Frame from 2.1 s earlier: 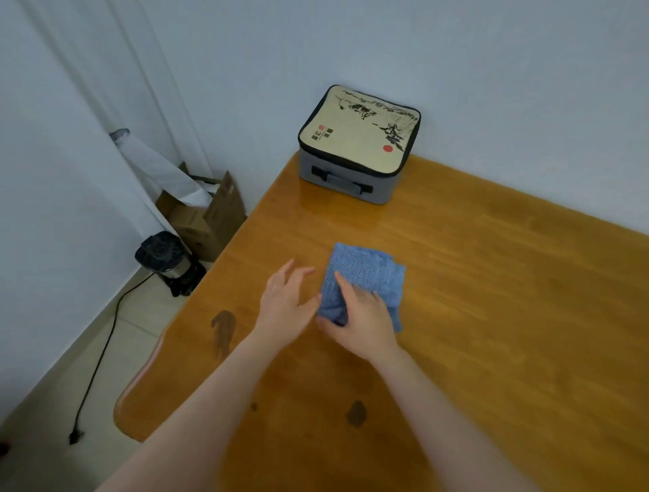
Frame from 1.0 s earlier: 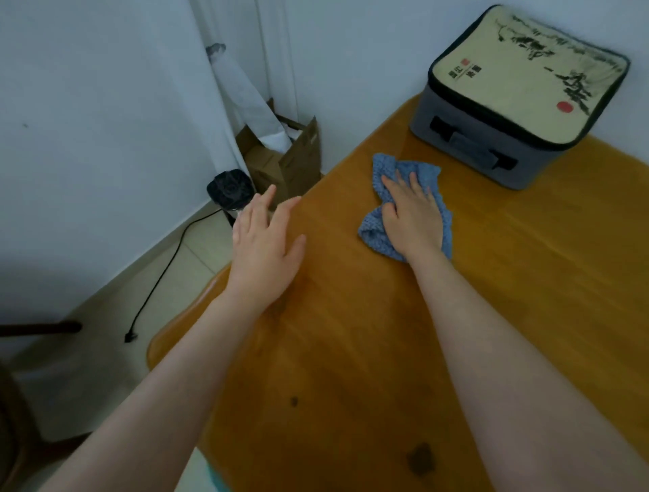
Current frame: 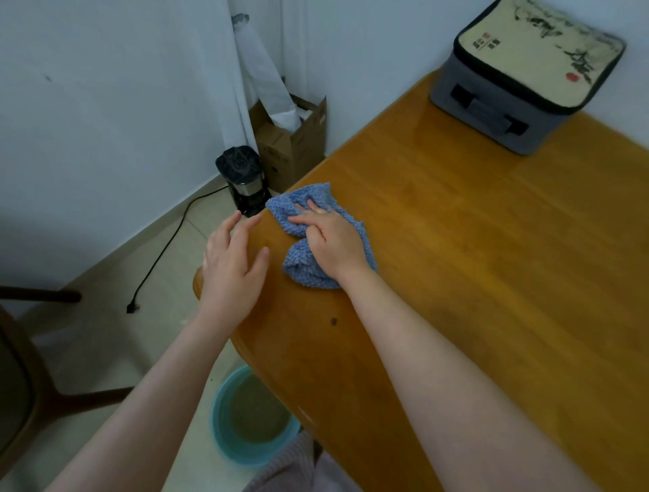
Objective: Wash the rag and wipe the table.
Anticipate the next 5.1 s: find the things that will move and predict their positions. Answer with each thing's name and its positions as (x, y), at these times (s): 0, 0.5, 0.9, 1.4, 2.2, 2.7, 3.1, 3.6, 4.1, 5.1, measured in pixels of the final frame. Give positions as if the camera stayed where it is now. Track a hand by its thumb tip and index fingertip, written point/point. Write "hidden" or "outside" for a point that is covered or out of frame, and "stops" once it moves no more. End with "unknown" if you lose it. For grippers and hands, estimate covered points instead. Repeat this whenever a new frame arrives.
blue knitted rag: (319, 235) (318, 310) (308, 302) (250, 278) (304, 405) (328, 402) (410, 364) (452, 362) (465, 358) (582, 372)
left hand: (265, 245)/(256, 211) (247, 326)/(240, 289) (226, 338)/(219, 299) (189, 314)/(189, 277) (223, 349)/(228, 310) (277, 369)/(309, 399) (376, 377)/(381, 351) (406, 336)/(406, 299) (400, 334)/(418, 317) (578, 327)/(566, 301)
right hand: (311, 225)/(289, 220) (309, 301)/(285, 289) (288, 284)/(306, 251) (211, 271)/(223, 238) (296, 379)/(295, 353) (332, 425)/(319, 371) (497, 328)/(410, 299) (507, 366)/(493, 324) (546, 360)/(529, 351) outside

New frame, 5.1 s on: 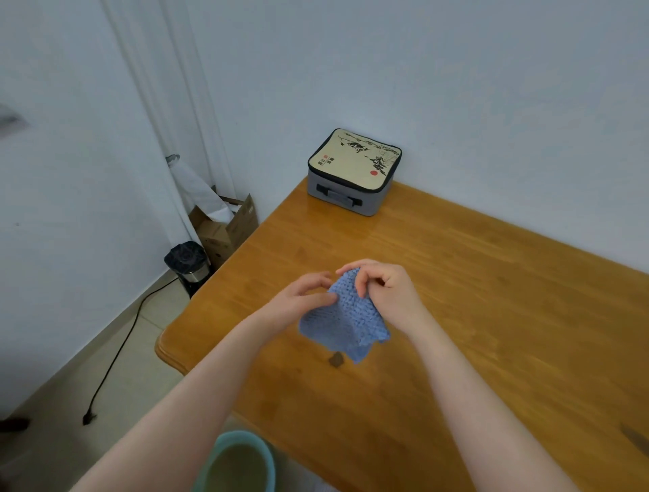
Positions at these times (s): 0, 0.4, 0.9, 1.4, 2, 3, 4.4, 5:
blue knitted rag: (345, 318) (337, 332) (388, 262) (374, 303) (407, 238) (352, 322) (250, 364) (294, 405)
left hand: (338, 298)/(342, 290) (343, 297)/(338, 309) (337, 277)/(340, 267) (331, 287)/(343, 281) (332, 272)/(344, 266) (286, 326)/(297, 318) (210, 359)/(224, 351) (197, 377)/(209, 356)
right hand: (368, 284)/(355, 294) (355, 302)/(342, 311) (385, 260)/(390, 257) (348, 311)/(355, 295) (385, 229)/(401, 222) (335, 319)/(339, 301) (207, 373)/(217, 360) (271, 433)/(269, 402)

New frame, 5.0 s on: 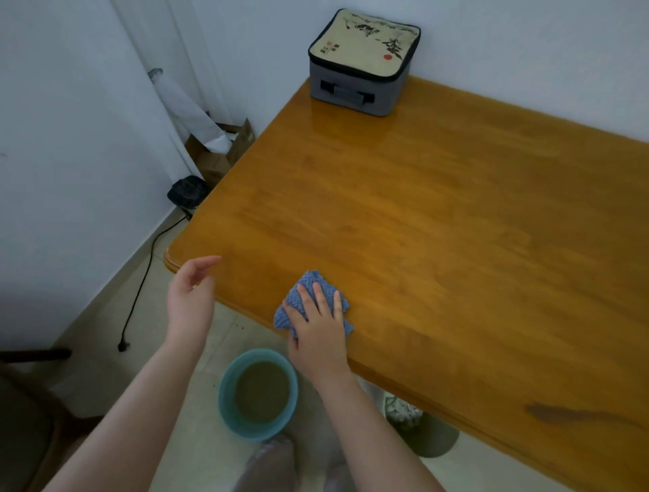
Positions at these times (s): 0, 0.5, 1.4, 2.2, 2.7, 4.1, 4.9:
blue knitted rag: (312, 305) (431, 333) (356, 338) (405, 354) (425, 359) (414, 257) (422, 289)
left hand: (208, 275)/(218, 255) (277, 307)/(284, 285) (291, 342)/(297, 322) (433, 429)/(392, 364) (385, 343)/(371, 325) (388, 188)/(378, 180) (339, 230)/(339, 230)
right hand: (291, 331)/(287, 304) (407, 346)/(408, 315) (358, 313)/(339, 313) (447, 298)/(369, 315) (475, 306)/(397, 320) (427, 304)/(450, 247) (498, 242)/(481, 264)

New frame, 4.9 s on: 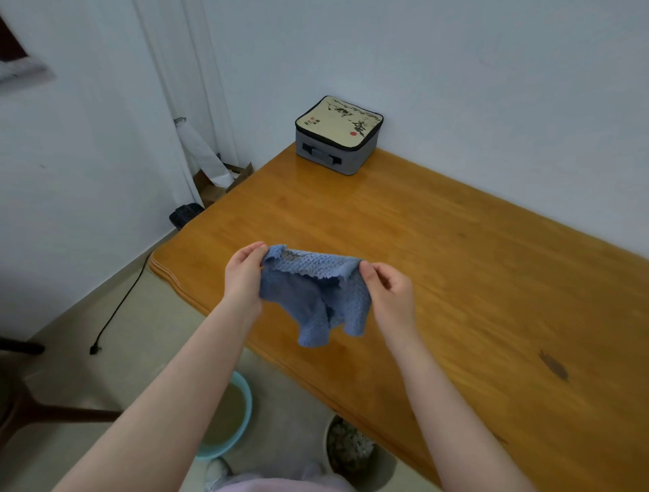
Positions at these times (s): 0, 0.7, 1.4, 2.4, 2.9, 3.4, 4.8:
blue knitted rag: (316, 290) (346, 283) (348, 285) (301, 293) (317, 264) (351, 227) (356, 287)
left hand: (268, 244)/(268, 244) (334, 270)/(345, 273) (326, 278)/(335, 259) (313, 264)/(332, 231) (320, 206)/(339, 197) (317, 184)/(328, 169) (326, 242)/(331, 231)
right hand: (363, 261)/(352, 275) (350, 255)/(335, 239) (369, 261)/(374, 245) (355, 324)/(356, 317) (368, 279)/(354, 280) (405, 231)/(406, 226) (416, 290)/(415, 292)

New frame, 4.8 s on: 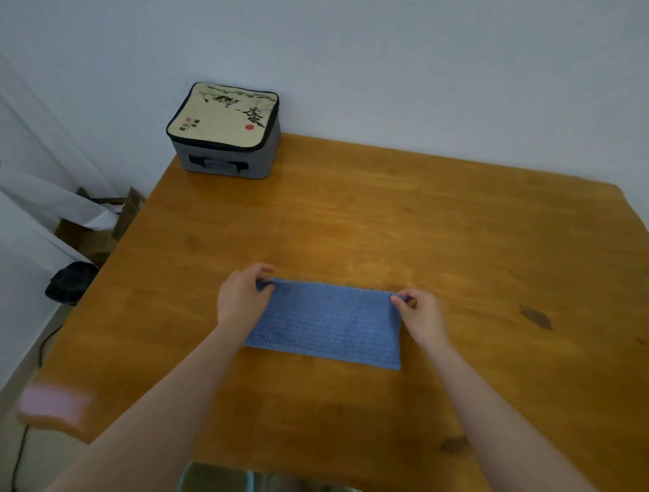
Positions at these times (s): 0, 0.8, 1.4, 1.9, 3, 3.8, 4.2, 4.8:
blue knitted rag: (327, 323) (301, 315) (288, 312) (291, 306) (415, 317) (337, 238) (309, 354) (496, 351)
left hand: (271, 283)/(271, 266) (270, 358)/(263, 318) (260, 330)/(256, 305) (265, 296)/(263, 284) (315, 382)/(300, 358) (221, 336)/(216, 314) (258, 360)/(242, 337) (381, 441)/(355, 409)
right hand: (391, 298)/(391, 301) (325, 299)/(327, 303) (313, 298)/(335, 300) (303, 294)/(291, 284) (384, 328)/(387, 295) (306, 244)/(319, 221) (284, 398)/(275, 355) (481, 351)/(466, 329)

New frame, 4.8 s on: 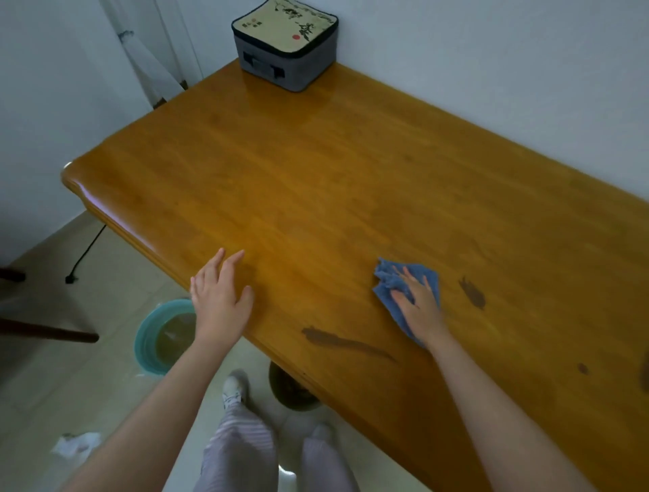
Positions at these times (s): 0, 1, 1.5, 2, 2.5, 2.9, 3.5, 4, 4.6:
blue knitted rag: (408, 296) (302, 320) (284, 334) (279, 363) (417, 348) (439, 347) (458, 376) (477, 376) (515, 302)
left hand: (246, 283)/(240, 251) (226, 313)/(224, 273) (199, 331)/(199, 291) (210, 320)/(206, 284) (377, 345)/(378, 340) (409, 336)/(407, 320) (422, 373)/(417, 353) (379, 356)/(385, 338) (380, 332)/(390, 313)
right hand: (391, 287)/(392, 268) (269, 314)/(286, 291) (258, 345)/(259, 321) (279, 336)/(282, 324) (472, 326)/(410, 306) (496, 320)/(446, 313) (475, 375)/(497, 347) (437, 371)/(455, 345) (505, 289)/(523, 285)

